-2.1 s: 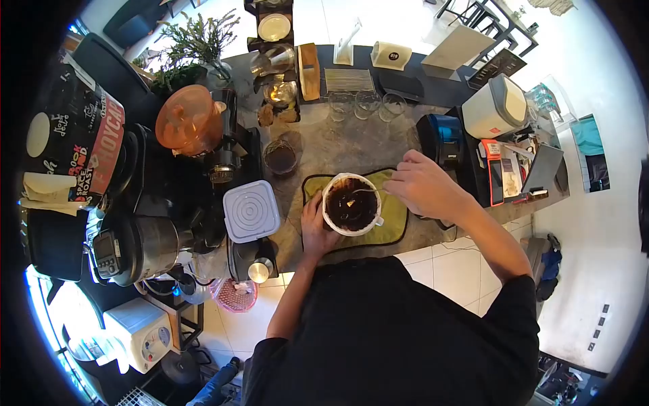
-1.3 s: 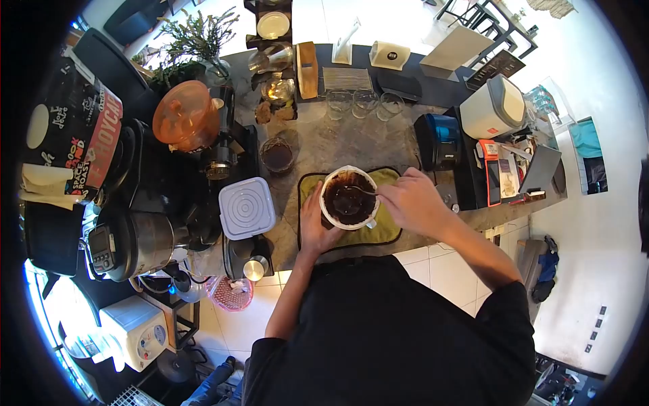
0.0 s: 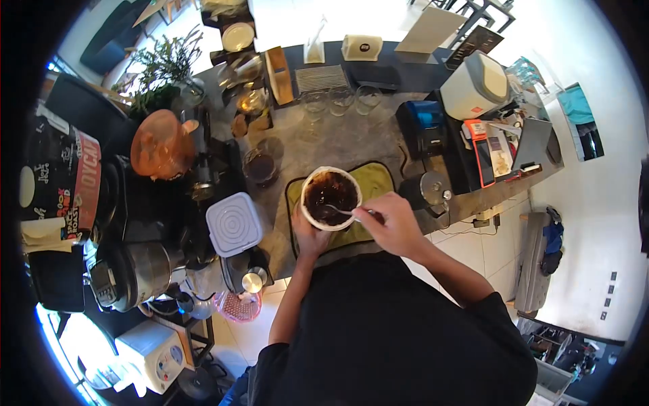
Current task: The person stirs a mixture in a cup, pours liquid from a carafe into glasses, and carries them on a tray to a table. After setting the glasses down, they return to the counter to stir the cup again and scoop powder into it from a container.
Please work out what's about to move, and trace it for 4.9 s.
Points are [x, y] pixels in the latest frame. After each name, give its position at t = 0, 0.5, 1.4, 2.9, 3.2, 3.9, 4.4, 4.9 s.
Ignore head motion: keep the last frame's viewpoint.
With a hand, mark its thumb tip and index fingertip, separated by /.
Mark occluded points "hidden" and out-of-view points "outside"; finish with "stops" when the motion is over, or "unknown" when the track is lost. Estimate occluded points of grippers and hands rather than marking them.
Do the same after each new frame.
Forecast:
white coffee dripper with filter and grounds: [331, 199] [318, 201] [319, 201] [315, 223] [313, 227] [321, 213] [319, 209] [317, 206]
left hand: [338, 217]/[317, 195] [328, 218]/[309, 195] [330, 218]/[302, 196] [322, 218]/[319, 202] [318, 214]/[319, 204] [330, 216]/[322, 193] [330, 219]/[319, 191] [328, 217]/[317, 192]
right hand: [356, 214]/[361, 216] [350, 210]/[357, 214] [333, 194]/[345, 196] [305, 210]/[319, 203] [308, 220]/[319, 212] [323, 202]/[327, 200] [331, 199]/[337, 198] [333, 207]/[341, 209]

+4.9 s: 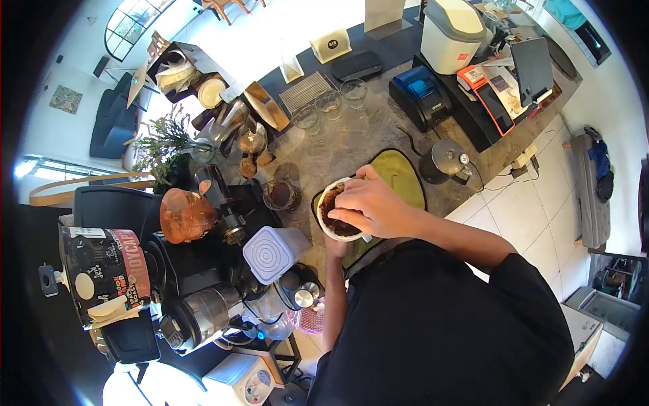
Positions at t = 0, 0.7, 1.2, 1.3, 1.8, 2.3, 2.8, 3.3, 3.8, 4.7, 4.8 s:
left hand: [354, 220]/[338, 199] [356, 224]/[342, 205] [356, 221]/[343, 203] [356, 221]/[343, 203] [356, 219]/[337, 199] [356, 217]/[329, 203] [357, 218]/[331, 213] stops
right hand: [333, 219]/[344, 217] [347, 205]/[357, 202] [352, 210]/[360, 204] [352, 207]/[361, 201] [337, 199]/[347, 197] [326, 221]/[334, 216] [331, 224]/[332, 222] [338, 206]/[339, 205] [338, 193]/[345, 193] [352, 205]/[358, 199] [353, 203]/[359, 197]

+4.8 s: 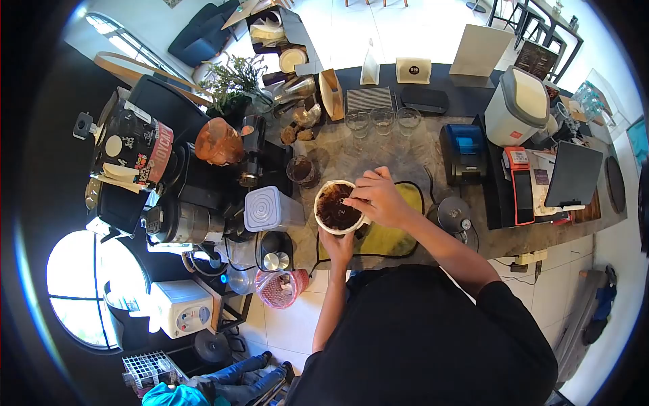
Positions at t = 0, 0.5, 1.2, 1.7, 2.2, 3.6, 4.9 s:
white coffee dripper with filter and grounds: [340, 207] [344, 206] [351, 207] [350, 207] [351, 206] [336, 202] [286, 160]
metal spoon: [343, 204] [346, 189] [350, 201] [350, 207] [348, 206] [358, 203] hidden
glass coffee carafe: hidden hidden hidden [333, 226] [334, 224] [333, 226] [348, 213]
left hand: [353, 222]/[332, 210] [349, 223]/[331, 210] [351, 228]/[332, 204] [350, 226]/[330, 200] [351, 224]/[331, 198] [346, 233]/[319, 206] [356, 226]/[341, 197]
right hand: [348, 204]/[356, 203] [354, 189]/[358, 187] [355, 205]/[363, 201] [354, 212]/[361, 216] [351, 209]/[356, 216] [365, 215]/[363, 223] [357, 223]/[363, 225]

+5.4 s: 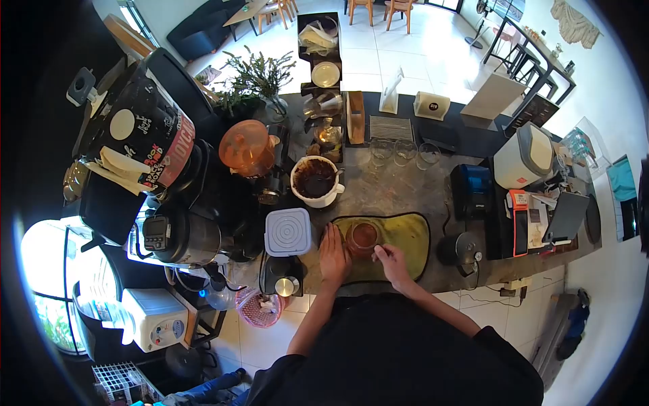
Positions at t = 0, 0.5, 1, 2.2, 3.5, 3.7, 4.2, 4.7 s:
glass coffee carafe: [362, 239] [383, 228] [427, 222] [471, 190] [455, 216] [456, 220] [455, 219] [457, 214]
small clear drinking glass: [427, 156] [427, 156] [427, 156] [425, 171] [414, 230] stops
left hand: [346, 247]/[334, 225] [353, 230]/[326, 217] [367, 232]/[346, 213] [439, 183]/[425, 151] [431, 240]/[408, 207] stops
right hand: [376, 246]/[373, 256] [407, 235]/[405, 246] [457, 230]/[451, 238] [497, 196]/[493, 209] [470, 200]/[471, 204] [464, 205]/[460, 204] [461, 203]/[458, 203] [461, 201]/[461, 200]

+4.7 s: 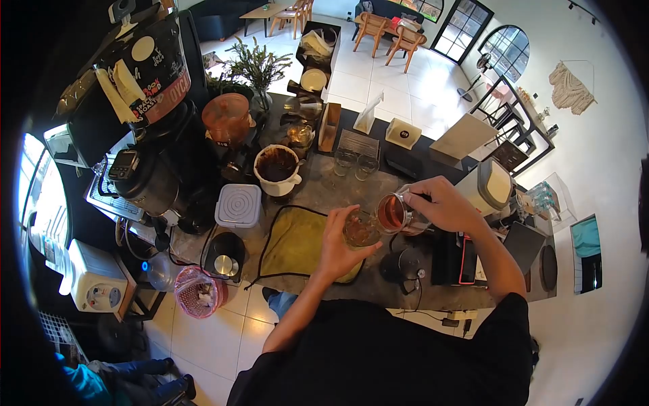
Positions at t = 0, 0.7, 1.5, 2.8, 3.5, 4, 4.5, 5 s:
glass coffee carafe: [402, 211] [402, 208] [406, 205] [426, 197] [433, 205] [433, 206] [432, 207] [423, 191]
small clear drinking glass: [361, 228] [363, 227] [365, 225] [370, 187] [383, 191] stops
right hand: [407, 198]/[408, 200] [407, 194]/[412, 200] [410, 193]/[410, 193] [454, 192]/[456, 207] [457, 207]/[456, 213] [456, 206]/[456, 219] [456, 209]/[455, 221] [450, 190]/[446, 200]

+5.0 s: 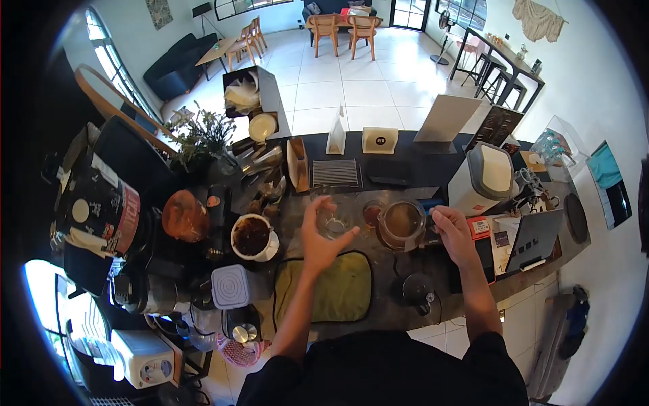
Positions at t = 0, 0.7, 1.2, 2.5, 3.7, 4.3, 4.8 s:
glass coffee carafe: [402, 224] [377, 248] [374, 241] [370, 223] [377, 208] [378, 199] [376, 187]
small clear drinking glass: [334, 219] [347, 265] [346, 264] [347, 257] [350, 248] [353, 241] [351, 230]
left hand: [354, 228]/[328, 197] [370, 276]/[341, 241] [369, 275]/[340, 239] [369, 269]/[339, 234] [372, 261]/[343, 227] [376, 252]/[348, 219] [373, 241]/[346, 210]
right hand: [433, 214]/[431, 225] [387, 239]/[392, 232] [379, 247]/[390, 238] [379, 246]/[385, 235] [388, 241]/[399, 232] [391, 235]/[402, 227] [391, 208]/[402, 203]

